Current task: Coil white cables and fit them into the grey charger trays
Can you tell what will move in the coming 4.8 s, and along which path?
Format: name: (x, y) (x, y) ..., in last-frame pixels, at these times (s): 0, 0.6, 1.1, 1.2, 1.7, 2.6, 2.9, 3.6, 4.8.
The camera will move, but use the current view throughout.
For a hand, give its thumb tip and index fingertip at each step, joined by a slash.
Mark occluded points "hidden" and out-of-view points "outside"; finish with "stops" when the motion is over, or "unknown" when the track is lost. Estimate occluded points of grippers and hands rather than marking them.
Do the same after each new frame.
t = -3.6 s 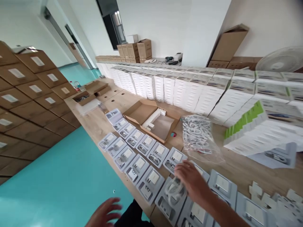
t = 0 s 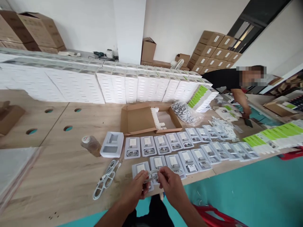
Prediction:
white coiled cable: (153, 176) (159, 182) (155, 175) (153, 176) (147, 183) (146, 184) (146, 186) (143, 188) (142, 190)
left hand: (148, 172)/(148, 180) (157, 175)/(156, 183) (149, 177)/(150, 169) (149, 180)/(151, 169) (147, 180)/(149, 182) (145, 185)/(148, 188) (142, 191)/(146, 180) (140, 194)/(141, 194) (125, 183)/(131, 184)
right hand: (159, 175)/(159, 180) (166, 179)/(162, 179) (164, 179)/(164, 173) (162, 178)/(162, 169) (159, 179)/(157, 181) (152, 186)/(151, 180) (153, 187)/(151, 187) (146, 195)/(144, 192) (141, 182)/(138, 176)

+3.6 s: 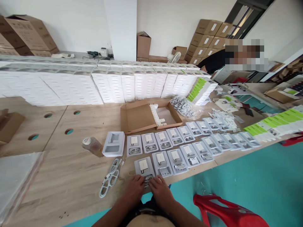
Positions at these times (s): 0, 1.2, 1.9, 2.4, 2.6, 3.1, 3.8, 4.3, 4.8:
white coiled cable: (114, 168) hidden (146, 177) (149, 182) (150, 182) (151, 177) (149, 171) (148, 177) (147, 176)
left hand: (144, 187)/(145, 186) (128, 178)/(134, 179) (146, 174)/(148, 180) (149, 176)/(151, 182) (149, 177)/(152, 185) (150, 174)/(154, 183) (148, 173)/(150, 169) (147, 175)/(151, 173) (148, 174)/(152, 173)
right hand: (150, 187)/(148, 185) (144, 176)/(141, 171) (152, 181)/(153, 182) (156, 175)/(156, 180) (154, 174)/(154, 178) (155, 172)/(154, 176) (158, 169)/(155, 167) (156, 171)/(156, 176) (153, 173)/(151, 176)

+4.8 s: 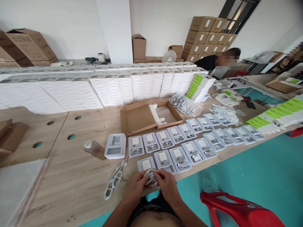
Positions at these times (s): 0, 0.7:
white coiled cable: (151, 177) (171, 172)
left hand: (151, 174)/(155, 173) (163, 175)/(165, 167)
right hand: (155, 173)/(154, 176) (182, 175)/(179, 175)

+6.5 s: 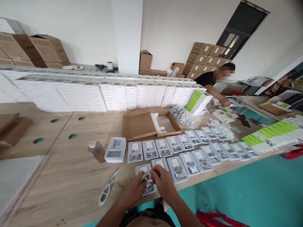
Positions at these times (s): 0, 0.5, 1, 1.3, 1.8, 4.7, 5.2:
white coiled cable: (147, 177) (145, 173) (166, 190) (188, 169) (186, 173) hidden hidden
white coiled cable: (106, 192) (106, 192) (106, 192) (106, 192) (106, 192) (155, 171) (161, 173)
left hand: (148, 180)/(149, 181) (147, 176)/(147, 178) (165, 190)/(166, 189) (178, 179)/(179, 170) (181, 182)/(185, 175) (162, 172)/(161, 175) (165, 181)/(163, 181)
right hand: (153, 169)/(153, 174) (150, 171)/(152, 170) (174, 195)/(171, 190) (196, 174)/(193, 172) (189, 176)/(187, 177) (166, 168)/(165, 170) (171, 168)/(171, 169)

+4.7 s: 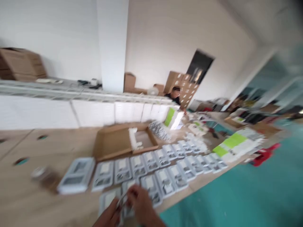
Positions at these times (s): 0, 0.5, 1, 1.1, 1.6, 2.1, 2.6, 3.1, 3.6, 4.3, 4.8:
white coiled cable: (123, 200) (130, 201) (128, 204) (129, 204) (125, 207) (128, 214) (130, 209) (127, 209) (125, 207) (145, 219) (171, 186)
left hand: (124, 199)/(123, 203) (126, 212)/(125, 212) (128, 212)/(124, 215) (127, 211)/(124, 215) (125, 204)/(125, 210) (126, 217)/(131, 209) (129, 205)/(131, 210) (126, 206)/(130, 207) (123, 203)/(128, 200) (143, 210)/(143, 217) (163, 197)/(162, 192)
right hand: (128, 193)/(127, 196) (133, 192)/(134, 194) (134, 200)/(134, 187) (135, 198)/(133, 189) (136, 201)/(138, 201) (139, 203)/(138, 206) (139, 202)/(137, 206) (133, 203)/(134, 206) (129, 204)/(131, 209) (150, 214)/(149, 214) (177, 188)/(175, 190)

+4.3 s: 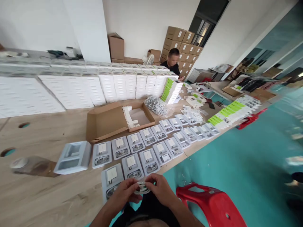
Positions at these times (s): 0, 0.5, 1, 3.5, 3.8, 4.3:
white coiled cable: (143, 187) (167, 156) stops
white coiled cable: hidden hidden hidden (185, 116) (195, 127) (188, 136)
left hand: (139, 183)/(140, 186) (159, 167)/(158, 163) (168, 170)/(167, 159) unknown
right hand: (146, 184)/(145, 184) (171, 157)/(170, 159) (172, 159)/(168, 159) (189, 116)/(188, 117) (199, 127)/(195, 127) (190, 132)/(187, 130)

